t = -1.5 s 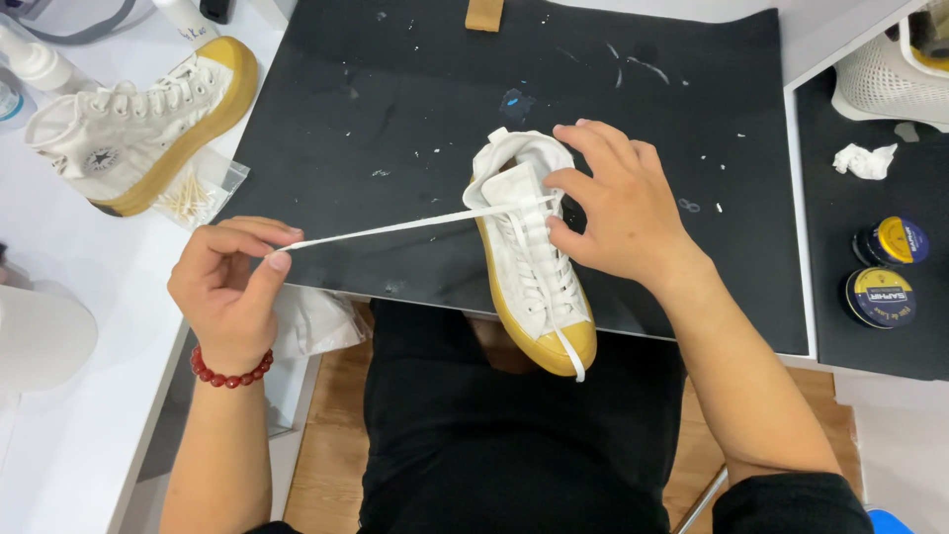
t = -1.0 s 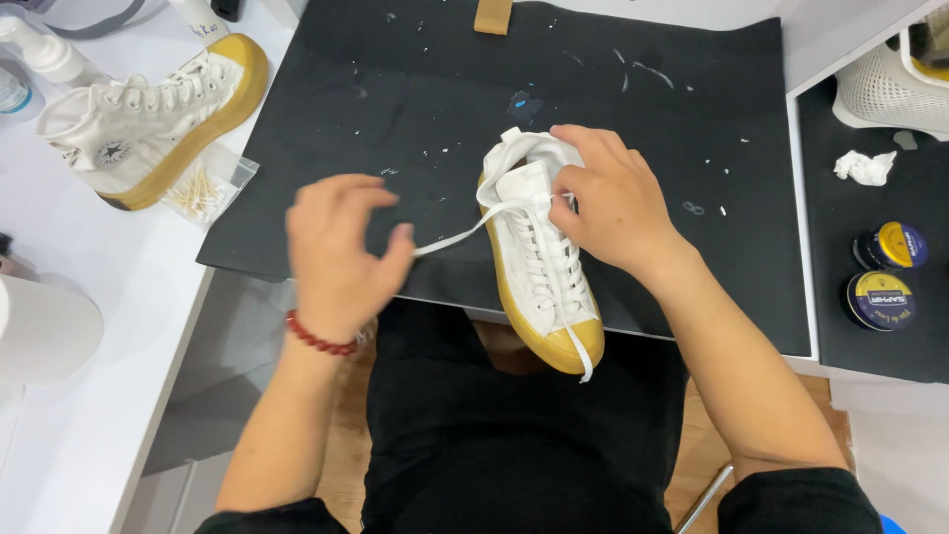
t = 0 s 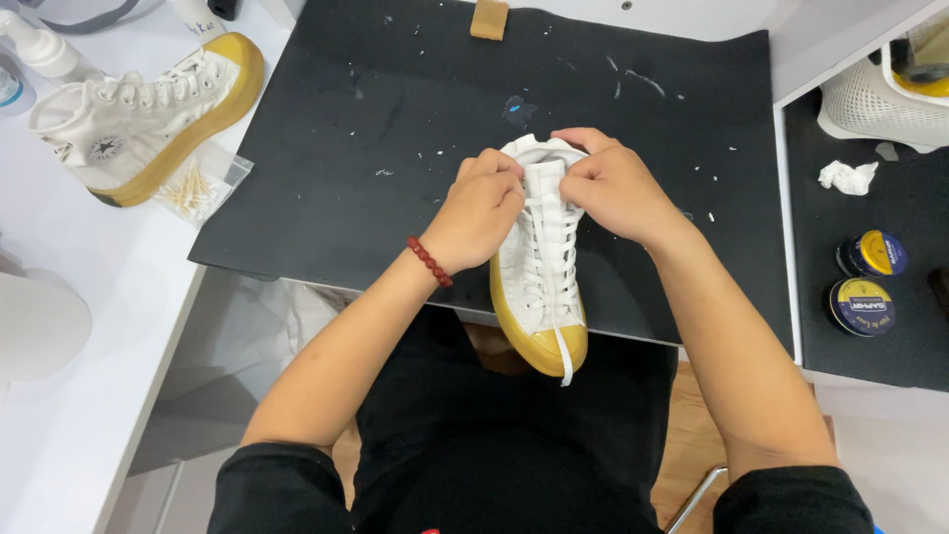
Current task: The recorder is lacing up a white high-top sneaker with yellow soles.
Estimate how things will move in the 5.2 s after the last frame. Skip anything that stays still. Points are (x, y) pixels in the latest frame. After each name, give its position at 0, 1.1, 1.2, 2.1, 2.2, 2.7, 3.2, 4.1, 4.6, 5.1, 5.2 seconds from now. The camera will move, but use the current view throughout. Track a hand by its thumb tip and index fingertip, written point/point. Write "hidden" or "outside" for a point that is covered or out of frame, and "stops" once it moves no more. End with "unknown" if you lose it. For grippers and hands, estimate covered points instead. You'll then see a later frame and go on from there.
white high-top sneaker with yellow sole: (540, 255) (530, 254) (530, 254) (533, 250) (534, 249) (536, 250) (532, 252) (564, 221) (566, 230) stops
white shoelace: (546, 230) (533, 225) (533, 221) (512, 217) (513, 217) (511, 220) (513, 228) (575, 163) (598, 173) stops
left hand: (517, 195)/(519, 200) (474, 217)/(457, 221) (471, 229)/(457, 223) (486, 267)/(486, 258) (485, 267)/(480, 249) (478, 313)/(510, 303) (403, 342)/(411, 326) (566, 163)/(568, 140) (585, 152)/(592, 143) (579, 161)/(567, 167) (581, 162)/(570, 166)
right hand: (568, 188)/(565, 201) (620, 282)/(606, 274) (663, 324)/(644, 311) (554, 179)/(533, 147) (545, 179)/(519, 144) (551, 179)/(516, 145) (553, 182)/(526, 153) (616, 151)/(610, 117) (619, 147)/(613, 124) (613, 147)/(608, 126) (611, 148)/(607, 127)

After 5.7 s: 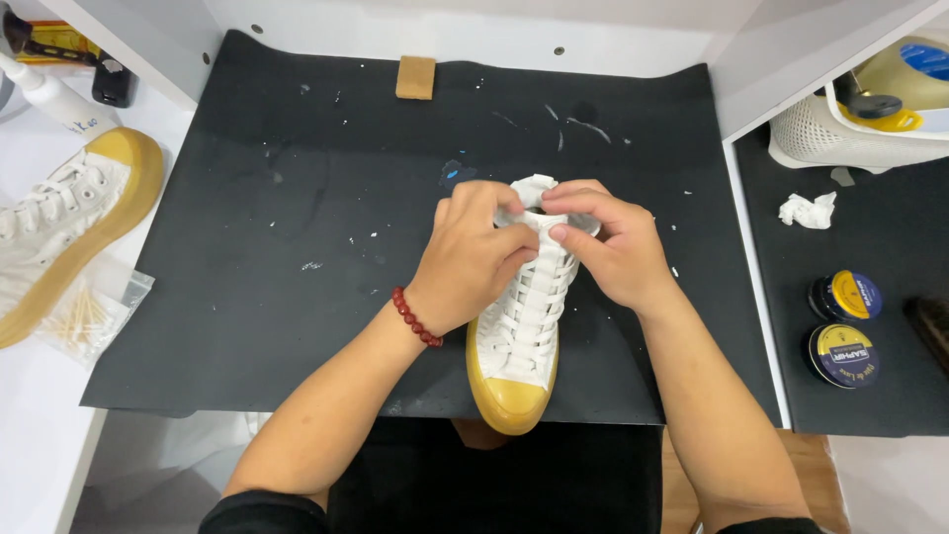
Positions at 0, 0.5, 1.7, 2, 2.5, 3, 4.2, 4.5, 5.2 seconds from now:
white shoelace: (538, 271) (535, 278) (529, 281) (526, 282) (527, 286) (557, 260) (579, 253) (577, 254) (544, 276)
left hand: (531, 257)/(529, 251) (532, 262)/(530, 255) (521, 262)/(529, 186) (519, 265)/(530, 209) (526, 274)/(534, 227) (522, 244)/(533, 214) (502, 262)/(501, 249) (525, 267)/(517, 265) (519, 255)/(513, 253)
right hand: (555, 235)/(548, 210) (569, 267)/(574, 254) (547, 264)/(551, 252) (546, 266)/(548, 254) (545, 272)/(544, 259) (778, 269)/(791, 265) (845, 280)/(851, 288) (779, 269)/(791, 259) (574, 244)/(571, 245)

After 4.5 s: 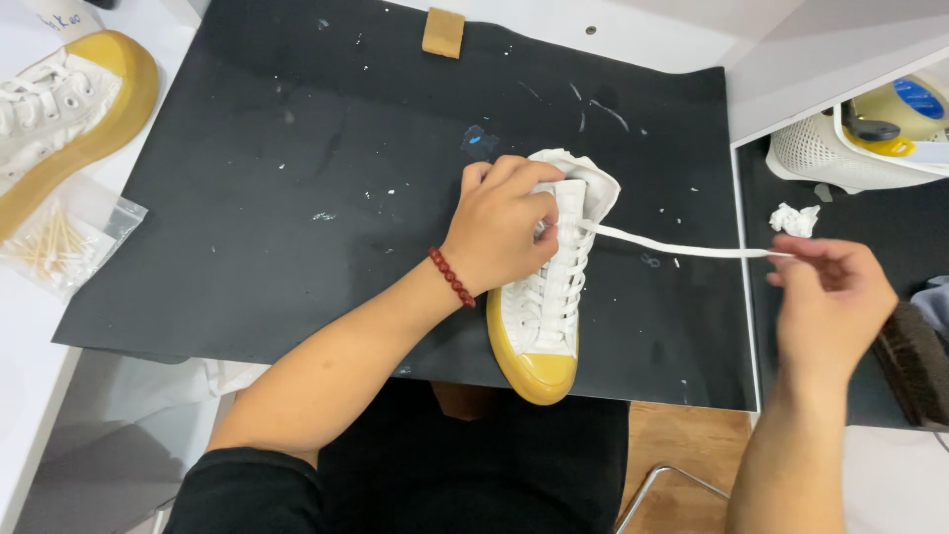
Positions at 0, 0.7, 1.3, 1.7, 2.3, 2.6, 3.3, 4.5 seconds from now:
white high-top sneaker with yellow sole: (543, 279) (550, 277) (546, 277) (545, 274) (528, 271) (521, 270) (526, 268) (547, 311)
white shoelace: (593, 230) (573, 243) (585, 226) (592, 227) (580, 230) (563, 242) (545, 247) (552, 255)
left hand: (550, 234)/(543, 232) (548, 221)/(546, 217) (538, 218)/(542, 209) (544, 204)/(549, 200) (534, 170)/(551, 156) (537, 182)/(561, 157) (543, 187)/(545, 180) (438, 128)/(456, 129)
right hand: (787, 259)/(800, 250) (606, 214)/(605, 214) (648, 228)/(645, 222) (763, 245)/(745, 234) (798, 291)/(821, 300) (688, 204)/(699, 191) (562, 183)/(551, 175) (578, 202)/(585, 169)

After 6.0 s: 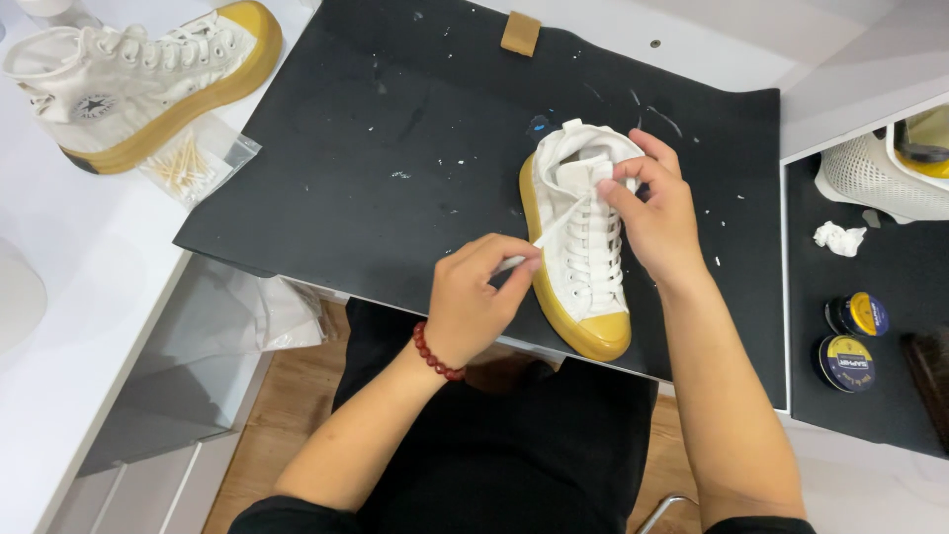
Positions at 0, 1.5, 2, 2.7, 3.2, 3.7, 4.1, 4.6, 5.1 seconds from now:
white shoelace: (572, 217) (576, 233) (569, 231) (563, 230) (565, 230) (565, 227) (590, 241) (568, 215) (620, 204)
left hand: (533, 259)/(531, 254) (549, 229)/(560, 224) (546, 211)/(542, 203) (545, 192)/(541, 190) (547, 189)/(536, 185) (542, 197)/(528, 181) (584, 210)/(593, 186) (471, 248)/(469, 247) (378, 325)/(368, 319)
right hand: (600, 188)/(607, 185) (573, 190)/(576, 188) (574, 189)/(575, 186) (580, 195)/(571, 185) (575, 195)/(570, 178) (573, 195)/(563, 182) (573, 191)/(573, 187) (588, 190)/(589, 188) (711, 142)/(716, 144)

